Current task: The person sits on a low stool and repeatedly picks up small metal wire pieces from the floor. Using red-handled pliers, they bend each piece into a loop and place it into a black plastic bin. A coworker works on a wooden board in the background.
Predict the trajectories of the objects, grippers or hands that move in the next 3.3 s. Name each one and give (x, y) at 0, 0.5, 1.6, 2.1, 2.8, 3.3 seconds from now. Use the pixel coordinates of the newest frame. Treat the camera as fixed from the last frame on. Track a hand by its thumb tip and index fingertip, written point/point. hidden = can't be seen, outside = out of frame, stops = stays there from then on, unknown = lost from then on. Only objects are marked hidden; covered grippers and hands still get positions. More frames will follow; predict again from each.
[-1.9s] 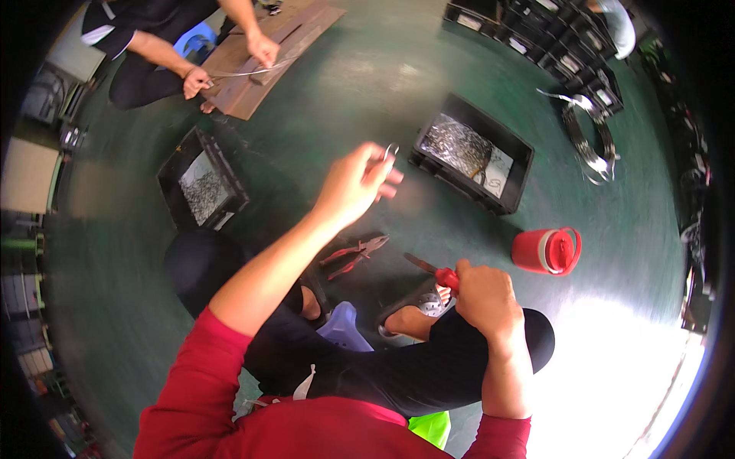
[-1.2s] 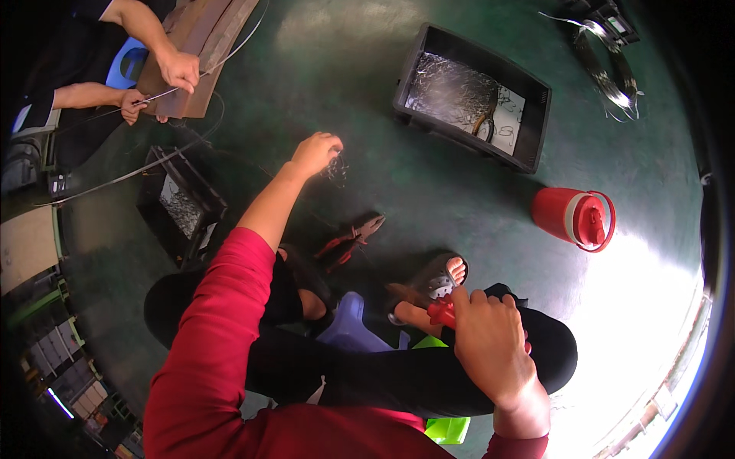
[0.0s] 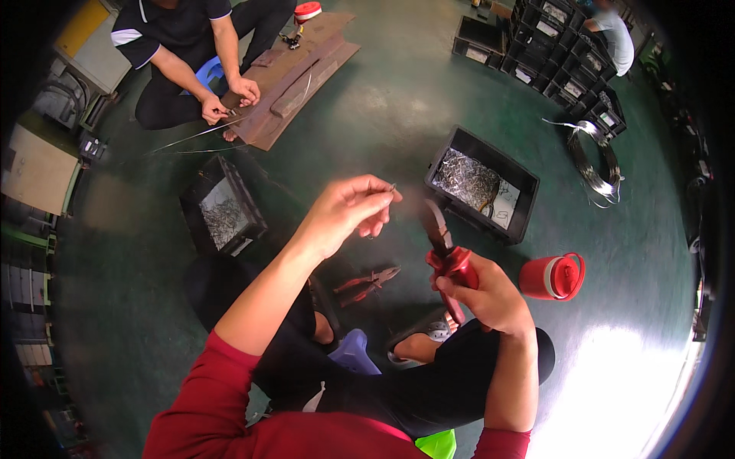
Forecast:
red-handled cutting pliers: (449, 259) (430, 266) (427, 269) (433, 267) (436, 261) (435, 254)
small metal wire hook: (392, 188) (385, 209) (386, 220) stops
left hand: (389, 195)/(399, 201) (373, 216)/(385, 203) (378, 225)/(395, 219) (378, 230)/(400, 226) (372, 241)/(391, 223) (375, 239)/(389, 215)
right hand: (439, 284)/(436, 264) (420, 288)/(419, 271) (417, 291)/(418, 278) (423, 282)/(423, 272) (428, 269)/(421, 249) (433, 257)/(425, 234)

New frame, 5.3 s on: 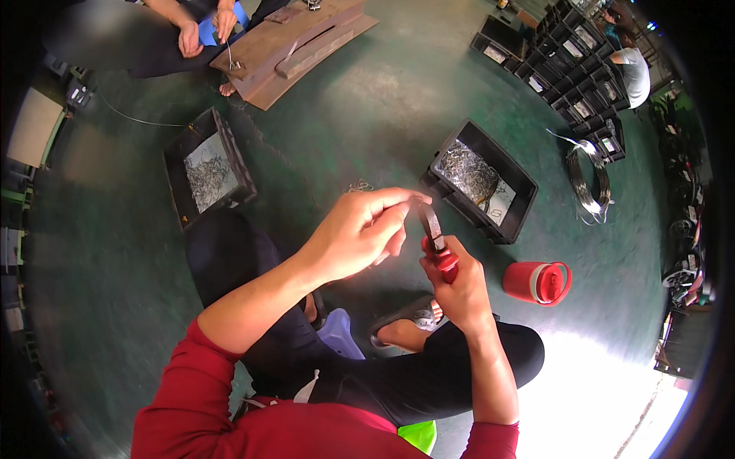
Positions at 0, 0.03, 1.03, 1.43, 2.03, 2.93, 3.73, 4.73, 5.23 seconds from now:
red-handled cutting pliers: (441, 254) (441, 250) (445, 238) (441, 255) (547, 274) (542, 238) (463, 259) (449, 261) (450, 259)
small metal wire hook: (416, 202) (417, 198) (415, 200) (421, 186) (447, 120) hidden hidden hidden hidden
small metal wire hook: hidden hidden hidden hidden hidden (372, 192) (433, 181) (431, 198) (430, 202)
left hand: (405, 206)/(427, 201) (405, 206)/(426, 201) (405, 208)/(425, 197) (409, 206)/(420, 174) (449, 124)/(439, 113) (371, 189)/(370, 185) (428, 174)/(435, 182) (423, 200)/(439, 203) (422, 201)/(439, 202)
right hand: (427, 260)/(432, 245) (428, 257)/(433, 243) (444, 244)/(444, 220) (444, 278)/(441, 257) (528, 296)/(533, 266) (534, 241)/(521, 234) (451, 279)/(448, 261) (435, 280)/(434, 261) (437, 275)/(440, 262)

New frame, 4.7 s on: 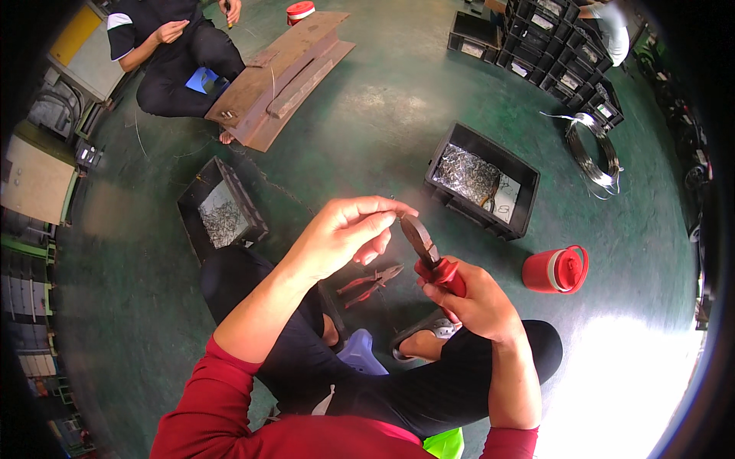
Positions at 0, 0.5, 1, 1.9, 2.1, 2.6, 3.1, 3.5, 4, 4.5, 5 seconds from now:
red-handled cutting pliers: (438, 271) (439, 269) (443, 263) (446, 253) (440, 255) (412, 278) (421, 278) (444, 264) (443, 256) (444, 256) (456, 272)
small metal wire hook: (401, 213) (402, 217) (402, 225) (409, 218) (383, 193) (389, 191) (402, 209) (411, 213) (409, 216) (408, 217) (413, 202)
left hand: (392, 216)/(411, 216) (392, 218)/(412, 215) (390, 230)/(412, 222) (396, 230)/(412, 219) (381, 199)/(398, 195) (386, 195)/(407, 187) (394, 210)/(415, 196) (398, 218)/(417, 217) (398, 230)/(419, 215) (400, 232)/(419, 212) (402, 217)/(406, 205)
right hand: (424, 291)/(425, 272) (427, 286)/(430, 273) (427, 271)/(435, 257) (445, 256)/(441, 234) (423, 270)/(424, 250) (403, 296)/(383, 277) (408, 293)/(393, 287) (427, 276)/(434, 265) (431, 263)/(437, 249) (433, 260)/(439, 246) (454, 288)/(462, 271)

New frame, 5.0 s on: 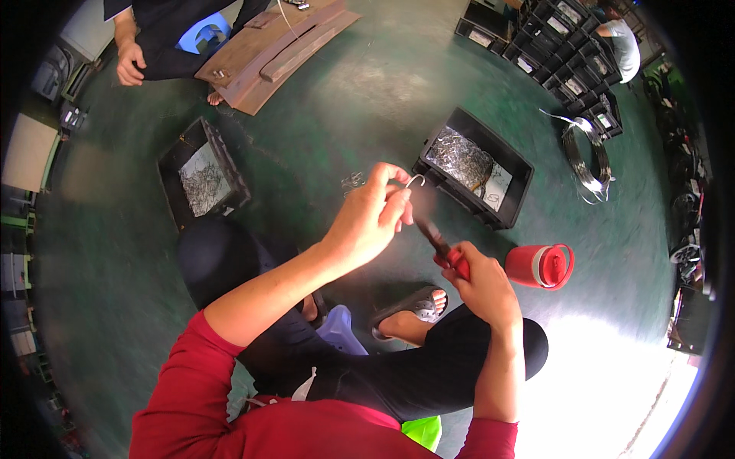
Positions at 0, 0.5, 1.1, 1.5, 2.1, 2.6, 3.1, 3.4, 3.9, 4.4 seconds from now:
red-handled cutting pliers: (449, 256) (466, 294) (454, 295) (466, 271) (440, 246) (434, 247) (442, 251) (444, 253) (447, 247) (448, 238)
small metal wire hook: (416, 180) (429, 134) hidden hidden hidden hidden hidden hidden hidden hidden
small metal wire hook: hidden hidden (383, 197) (413, 162) (415, 184) (406, 190) (419, 197) (419, 203) (421, 205) (426, 194)
left hand: (404, 194)/(408, 182) (430, 133)/(422, 127) (383, 195)/(383, 192) (410, 164)/(412, 167) (404, 185)/(417, 184) (398, 190)/(412, 191) (408, 199)/(429, 201) (404, 207)/(429, 204) (400, 220)/(422, 201) (408, 209)/(425, 189)
right hand: (446, 272)/(455, 256) (480, 307)/(481, 296) (473, 302)/(468, 291) (475, 285)/(478, 270) (430, 267)/(428, 251) (422, 265)/(421, 252) (419, 274)/(427, 255) (421, 266)/(429, 251) (427, 248)/(433, 236) (435, 234)/(438, 220)

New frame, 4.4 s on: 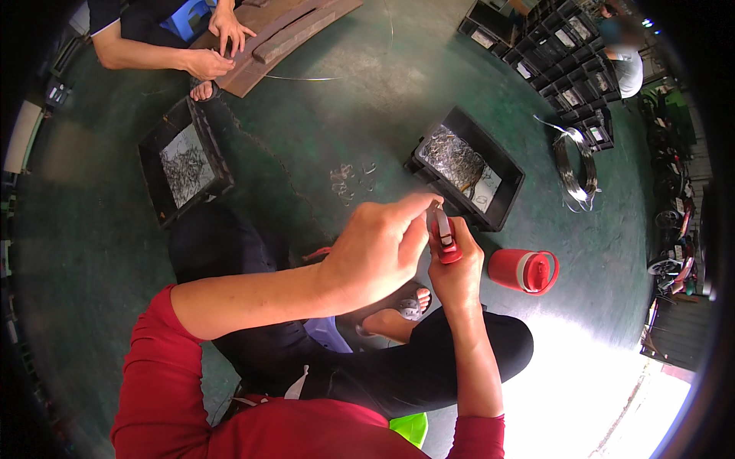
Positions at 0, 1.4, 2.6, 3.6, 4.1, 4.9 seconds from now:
red-handled cutting pliers: (447, 244) (426, 270) (429, 266) stops
small metal wire hook: (436, 204) (429, 175) (417, 205) (419, 221) (413, 225) (412, 229)
left hand: (417, 218)/(435, 199) (422, 178)/(453, 176) (407, 204)/(424, 206) (405, 221)/(428, 223) (394, 230)/(419, 223) (401, 235)/(412, 233)
right hand: (433, 239)/(438, 226) (417, 298)/(376, 262) (412, 281)/(405, 263) (411, 283)/(414, 272) (412, 284)/(413, 271) (413, 274)/(418, 262)

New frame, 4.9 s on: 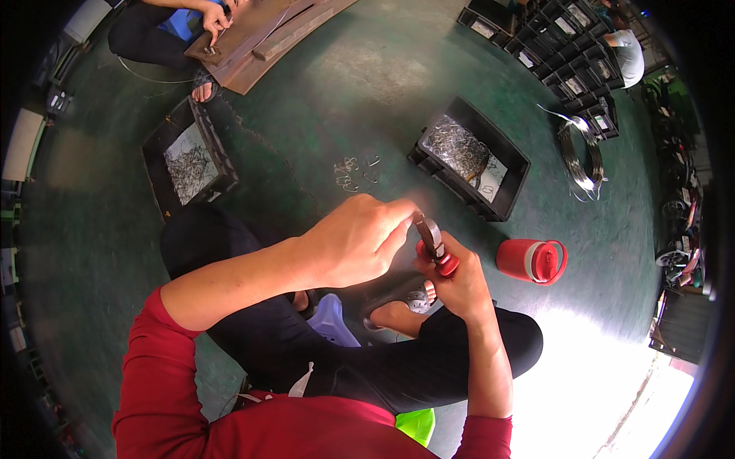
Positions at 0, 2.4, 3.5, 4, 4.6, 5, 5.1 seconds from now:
red-handled cutting pliers: (439, 256) (438, 300) (479, 224) (441, 219) (442, 229) stops
small metal wire hook: hidden (366, 162) (421, 132) (391, 141) (403, 170) stops
left hand: (404, 221)/(415, 219) (363, 158)/(364, 156) (405, 132)/(412, 128) (379, 137)/(395, 146) (392, 158)/(413, 162) stops
right hand: (418, 263)/(424, 250) (459, 306)/(458, 287) (462, 241)/(455, 227) (425, 240)/(417, 224) (424, 251)/(419, 234) stops

